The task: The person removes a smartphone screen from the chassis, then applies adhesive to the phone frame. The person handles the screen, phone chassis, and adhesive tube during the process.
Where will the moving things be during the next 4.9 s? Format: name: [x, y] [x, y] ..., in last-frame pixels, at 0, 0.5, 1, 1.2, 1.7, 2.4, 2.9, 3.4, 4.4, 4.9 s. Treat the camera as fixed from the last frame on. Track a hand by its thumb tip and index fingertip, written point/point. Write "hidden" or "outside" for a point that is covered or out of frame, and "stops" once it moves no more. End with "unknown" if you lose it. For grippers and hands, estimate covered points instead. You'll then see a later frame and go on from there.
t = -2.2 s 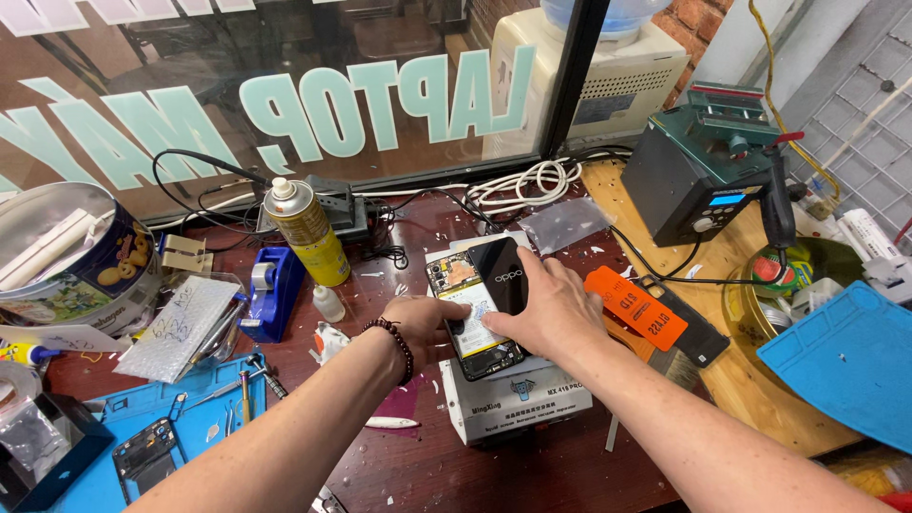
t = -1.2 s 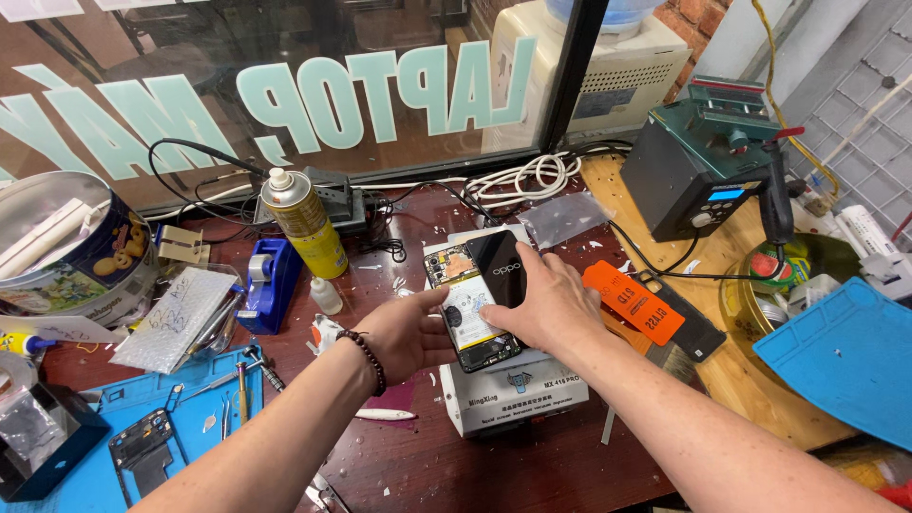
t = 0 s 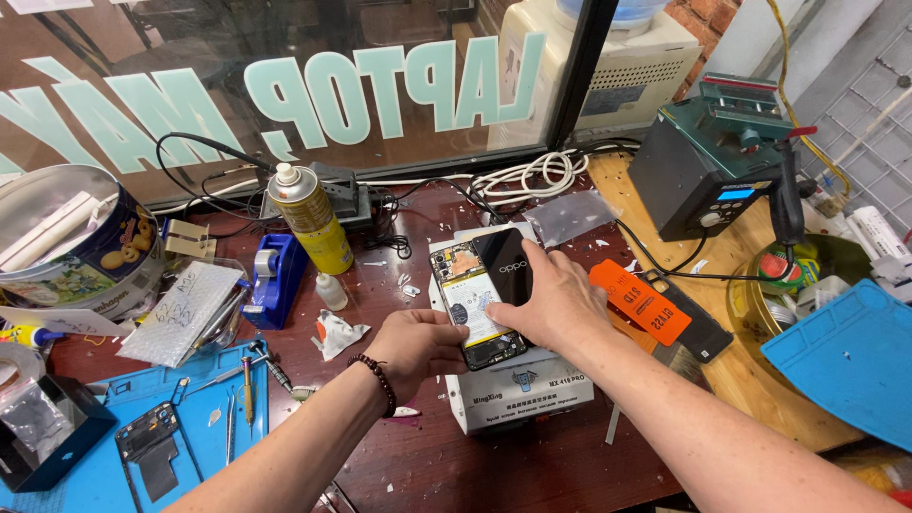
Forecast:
left hand: [466, 329]/[462, 332] [468, 318]/[463, 320] [457, 278]/[461, 285] [456, 278]/[459, 285] [463, 277]/[465, 282] [465, 283]/[470, 290] [461, 291]/[467, 295] [466, 266]/[467, 275] [471, 263]/[466, 273] [464, 259]/[461, 270]

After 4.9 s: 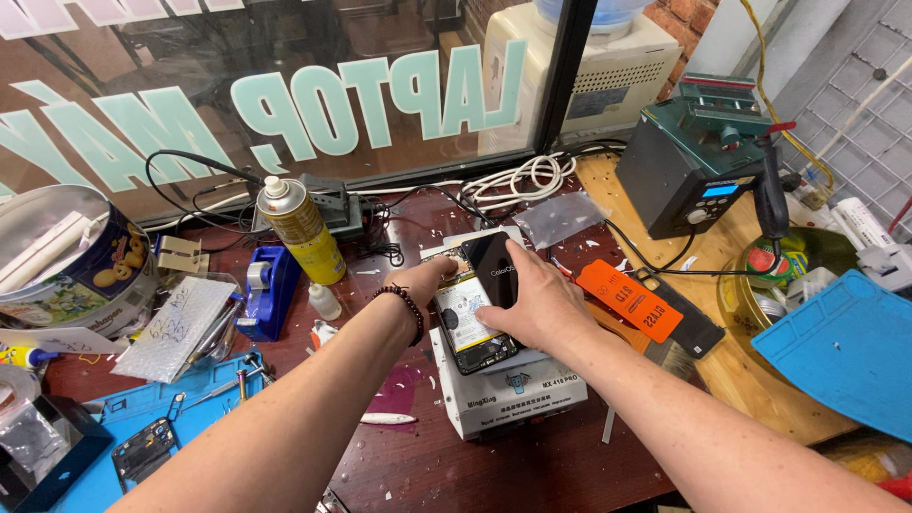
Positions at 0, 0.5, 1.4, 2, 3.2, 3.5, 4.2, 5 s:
open phone chassis with battery: [467, 309] [465, 309] [466, 311] [465, 315] [465, 305] [464, 302] [470, 269] [479, 256]
black phone screen: [494, 272] [493, 272] [494, 275] [493, 280] [514, 289] [514, 283] [521, 243] [504, 235]
left hand: [454, 262]/[452, 273] [453, 261]/[448, 273] [449, 307]/[449, 305] [459, 307]/[457, 306] [463, 298]/[465, 298] [464, 291]/[468, 287] [483, 238]/[470, 240] [468, 251]/[474, 246]
right hand: [482, 317]/[517, 238] [480, 319]/[515, 239] [480, 318]/[515, 241] [480, 320]/[509, 243] [541, 307]/[542, 292] [546, 301]/[542, 287] [552, 260]/[542, 246] [541, 264]/[524, 271]

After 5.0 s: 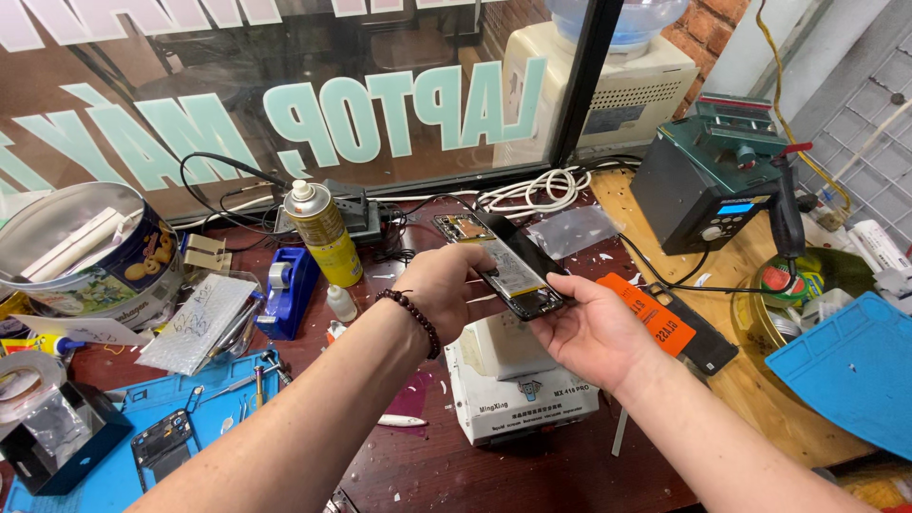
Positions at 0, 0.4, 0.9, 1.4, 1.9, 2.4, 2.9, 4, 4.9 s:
open phone chassis with battery: [499, 265] [496, 269] [502, 263] [503, 264] [511, 277] [510, 273] [522, 281] [503, 291] [492, 313]
black phone screen: [523, 247] [520, 256] [527, 251] [536, 245] [554, 254] [551, 252] [552, 257] [556, 253] [548, 300]
left hand: [488, 260]/[494, 256] [492, 264]/[494, 262] [504, 264]/[504, 257] [496, 263]/[499, 254] [501, 278]/[501, 267] [491, 262]/[498, 259] [470, 257]/[515, 262] [492, 281]/[506, 271] [490, 301]/[496, 300]
right hand: [558, 276]/[540, 282] [551, 285]/[532, 288] [559, 280]/[538, 279] [561, 271]/[543, 275] [570, 282]/[554, 280] [567, 283]/[552, 282] [576, 288]/[554, 289] [565, 302]/[541, 301] [544, 326]/[530, 329]

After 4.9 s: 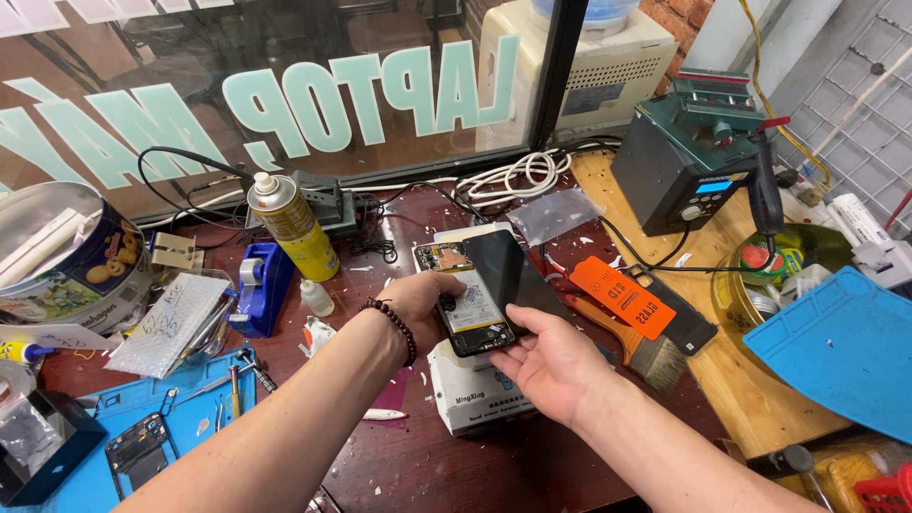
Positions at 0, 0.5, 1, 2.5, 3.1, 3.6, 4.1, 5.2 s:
left hand: [460, 283]/[467, 283] [458, 278]/[459, 278] [462, 299]/[448, 294] [464, 299]/[441, 289] [464, 298]/[444, 289] [462, 296]/[440, 286] stops
right hand: [513, 307]/[500, 311] [530, 327]/[509, 346] [536, 338]/[542, 349] [541, 329]/[529, 310] [541, 327]/[531, 306] [539, 286]/[534, 265] [537, 249]/[520, 237] [499, 316]/[500, 285]

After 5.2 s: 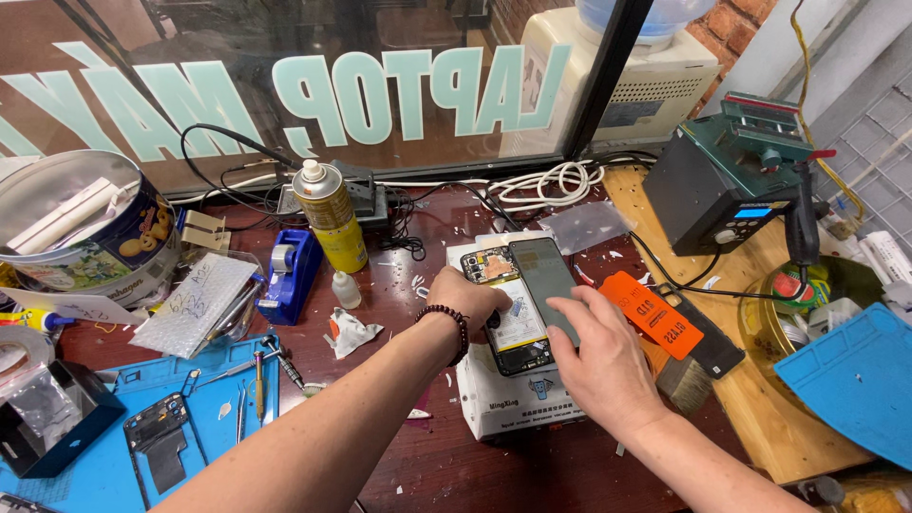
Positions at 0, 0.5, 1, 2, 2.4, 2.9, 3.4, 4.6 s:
left hand: [508, 302]/[482, 291] [508, 303]/[482, 295] [509, 303]/[483, 295] [509, 305]/[480, 291] [508, 306]/[483, 292] [482, 301]/[484, 297] stops
right hand: [553, 331]/[555, 299] [528, 305]/[546, 269] [536, 294]/[564, 266] [575, 320]/[571, 296] [562, 305]/[568, 277] [527, 291]/[531, 266] [508, 280]/[500, 260] [514, 274]/[488, 251]

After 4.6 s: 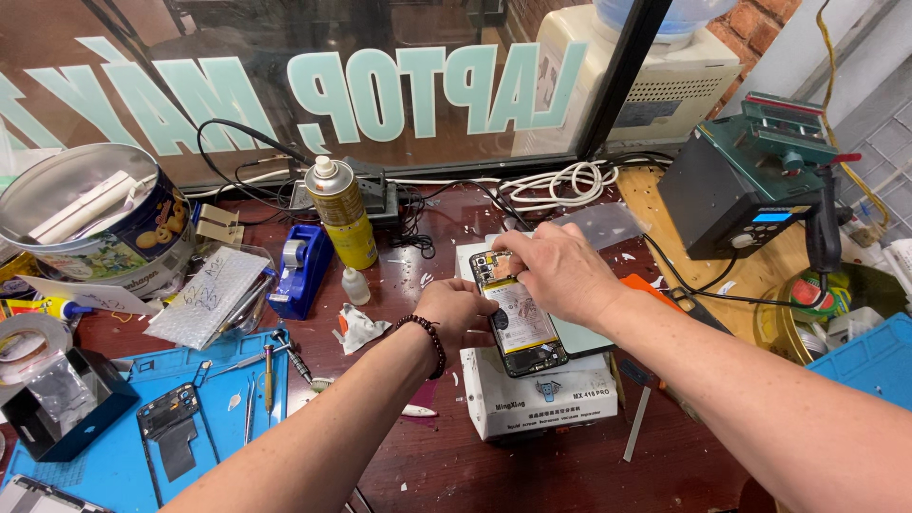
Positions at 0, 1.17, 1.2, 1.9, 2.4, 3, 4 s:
black phone screen: [579, 332] [579, 332] [579, 332] [579, 332] [579, 332] [568, 313] [727, 308]
left hand: [495, 303]/[490, 296] [497, 302]/[491, 295] [499, 302]/[492, 295] [514, 311]/[500, 298] [513, 311]/[500, 299] [511, 311]/[500, 298] [503, 297]/[497, 291]
right hand: [525, 272]/[499, 248] [549, 272]/[547, 253] [552, 279]/[552, 262] [565, 359]/[572, 341] [559, 357]/[573, 362] [579, 314]/[592, 305] [721, 304]/[709, 304]

